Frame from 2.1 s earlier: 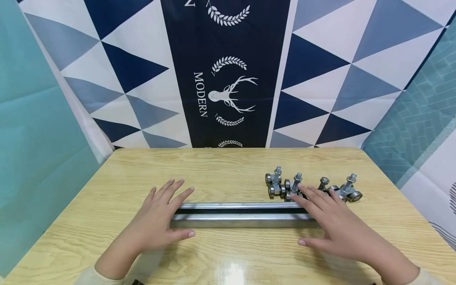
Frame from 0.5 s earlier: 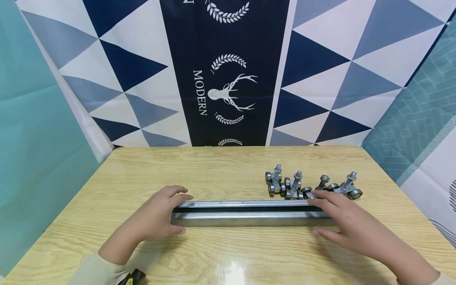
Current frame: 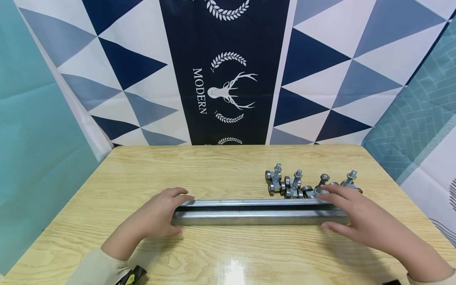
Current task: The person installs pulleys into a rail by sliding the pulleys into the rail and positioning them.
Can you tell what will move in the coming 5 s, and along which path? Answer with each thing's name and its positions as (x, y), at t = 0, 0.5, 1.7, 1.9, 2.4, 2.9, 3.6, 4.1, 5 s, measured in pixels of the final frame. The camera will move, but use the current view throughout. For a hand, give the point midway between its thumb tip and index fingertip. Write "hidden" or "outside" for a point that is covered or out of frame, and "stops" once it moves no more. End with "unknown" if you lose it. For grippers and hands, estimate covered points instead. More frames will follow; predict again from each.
four-wheeled metal pulley: (348, 182) (348, 182) (348, 182) (348, 182) (347, 187) (351, 191) (367, 209) (365, 210) (357, 210)
left hand: (195, 215) (195, 215) (187, 210) stops
right hand: (328, 213) (340, 203) (356, 181) (356, 179) (354, 180) (360, 184) (377, 200) (376, 201) (368, 201)

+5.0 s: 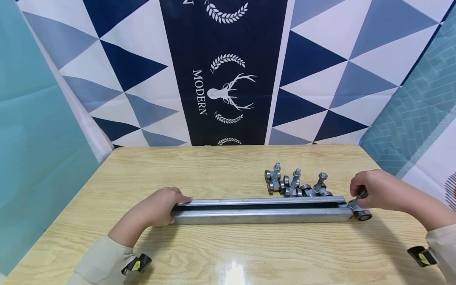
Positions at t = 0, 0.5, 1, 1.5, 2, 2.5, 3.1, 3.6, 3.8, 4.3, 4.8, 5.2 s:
four-wheeled metal pulley: (354, 206) (349, 205) (343, 204) (342, 204) (337, 203) (329, 203) (322, 204) (314, 203) (311, 203) (301, 203) (292, 203) (288, 204)
right hand: (365, 198) (359, 199) (351, 199) (349, 198) (345, 198) (337, 198) (328, 199) (321, 199) (318, 199) (308, 200) (298, 201) (293, 201)

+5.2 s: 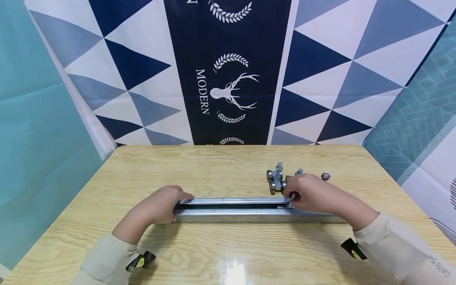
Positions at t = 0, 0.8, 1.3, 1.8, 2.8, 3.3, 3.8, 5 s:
four-wheeled metal pulley: (290, 203) (280, 204) (275, 204) (269, 205) (259, 204) (255, 204) (247, 205) (229, 205)
right hand: (295, 201) (286, 201) (280, 201) (275, 201) (265, 202) (260, 202) (253, 202) (235, 203)

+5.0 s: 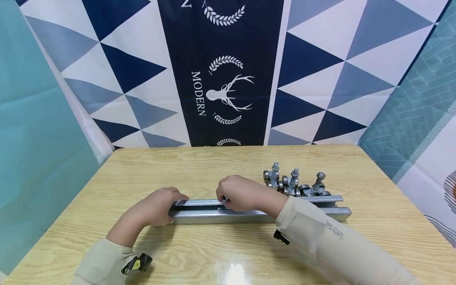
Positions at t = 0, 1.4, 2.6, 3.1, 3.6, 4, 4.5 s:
four-wheeled metal pulley: (225, 206) (210, 207) (196, 206) (190, 206) (183, 206) (179, 206) (174, 207)
left hand: (187, 210) (175, 209) (172, 211) stops
right hand: (232, 203) (214, 203) (200, 203) (193, 203) (188, 203) (185, 203) (180, 203)

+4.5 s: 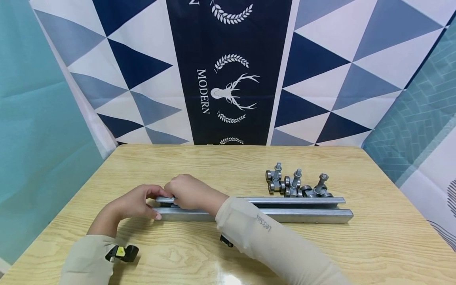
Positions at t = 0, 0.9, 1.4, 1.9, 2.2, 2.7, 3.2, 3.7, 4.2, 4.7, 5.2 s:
right hand: (182, 200) (177, 199) (175, 198) (196, 196) (216, 200) (256, 202) (299, 192) (322, 183) (325, 181) (327, 180) (337, 176)

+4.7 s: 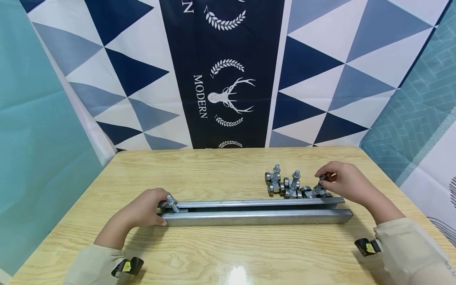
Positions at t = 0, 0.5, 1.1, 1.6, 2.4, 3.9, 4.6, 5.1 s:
four-wheeled metal pulley: (318, 190) (325, 187) (339, 185) (360, 187) (364, 205) (349, 207) (344, 207) (339, 206)
right hand: (326, 180) (335, 176) (351, 171) (372, 172) (377, 191) (360, 197) (355, 197) (348, 198)

